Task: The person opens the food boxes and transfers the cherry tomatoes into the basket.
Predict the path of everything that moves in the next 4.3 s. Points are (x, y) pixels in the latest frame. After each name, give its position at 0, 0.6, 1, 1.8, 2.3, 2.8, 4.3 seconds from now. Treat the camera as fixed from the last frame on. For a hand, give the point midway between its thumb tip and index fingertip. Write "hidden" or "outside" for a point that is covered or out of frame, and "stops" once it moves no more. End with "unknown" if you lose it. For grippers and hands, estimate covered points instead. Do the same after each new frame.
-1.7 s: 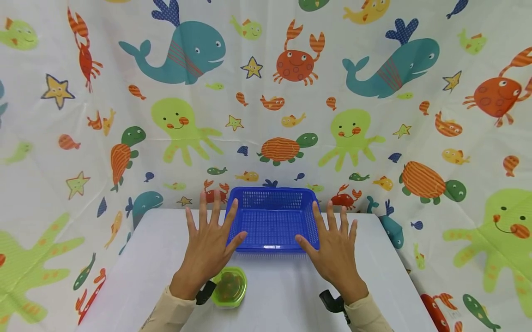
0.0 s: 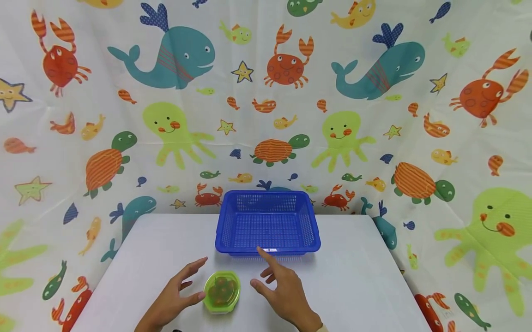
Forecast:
green plastic lid: (221, 291) (221, 291) (221, 291) (223, 296) (223, 295) (222, 295) (248, 286)
left hand: (202, 273) (199, 278) (201, 282) (206, 291) stops
right hand: (249, 265) (235, 283) (229, 293) (226, 305) (224, 312) (224, 313) (250, 305)

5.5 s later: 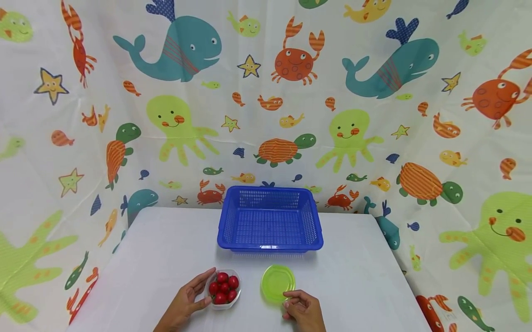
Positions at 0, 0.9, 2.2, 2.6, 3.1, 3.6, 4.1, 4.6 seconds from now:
right hand: (278, 301) (279, 308) (277, 301) (265, 292) (245, 286) (230, 282) (224, 284) (222, 287)

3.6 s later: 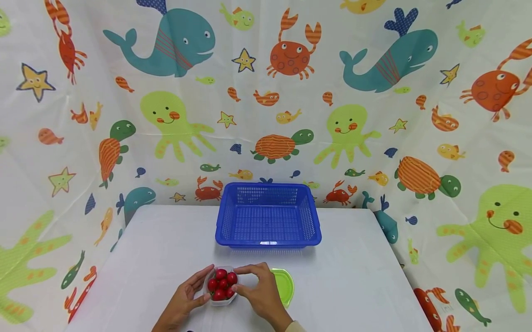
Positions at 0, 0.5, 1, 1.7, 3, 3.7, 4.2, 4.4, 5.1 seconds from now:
red cherry tomato: (232, 278) (232, 278) (232, 278) (231, 279) (231, 279) (231, 279) (231, 273) (233, 268) (242, 250)
right hand: (228, 279) (222, 282) (220, 285) (223, 280) (222, 277) (225, 273) (228, 266) (230, 261) (239, 242)

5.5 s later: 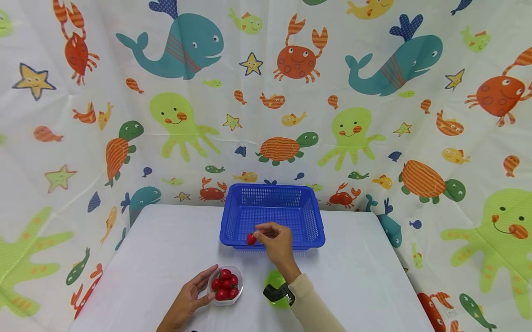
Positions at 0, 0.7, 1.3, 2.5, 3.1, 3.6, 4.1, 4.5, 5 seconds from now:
red cherry tomato: (251, 239) (255, 230) (255, 226) (258, 228) (260, 224) (262, 222) (262, 222) (256, 218) (256, 218)
right hand: (250, 232) (252, 223) (252, 219) (255, 222) (257, 219) (260, 216) (261, 218) (262, 213) (247, 218)

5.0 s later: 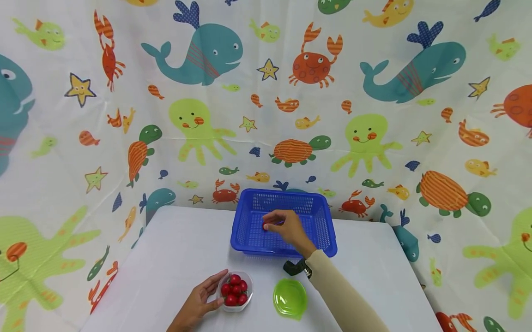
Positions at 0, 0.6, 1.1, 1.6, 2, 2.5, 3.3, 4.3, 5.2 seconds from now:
red cherry tomato: (234, 279) (234, 279) (234, 279) (234, 279) (234, 279) (233, 279) (232, 280) (231, 280) (246, 263)
right hand: (259, 224) (247, 255) (239, 275) (229, 283) (227, 283) (226, 282) (226, 282) (224, 283) (239, 265)

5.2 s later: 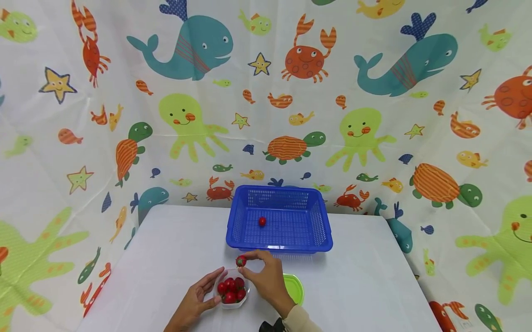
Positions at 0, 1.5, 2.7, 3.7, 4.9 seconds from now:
red cherry tomato: (241, 261) (270, 215) (272, 210) (273, 219) (271, 225)
right hand: (234, 264) (265, 217) (266, 212) (270, 221) (263, 208)

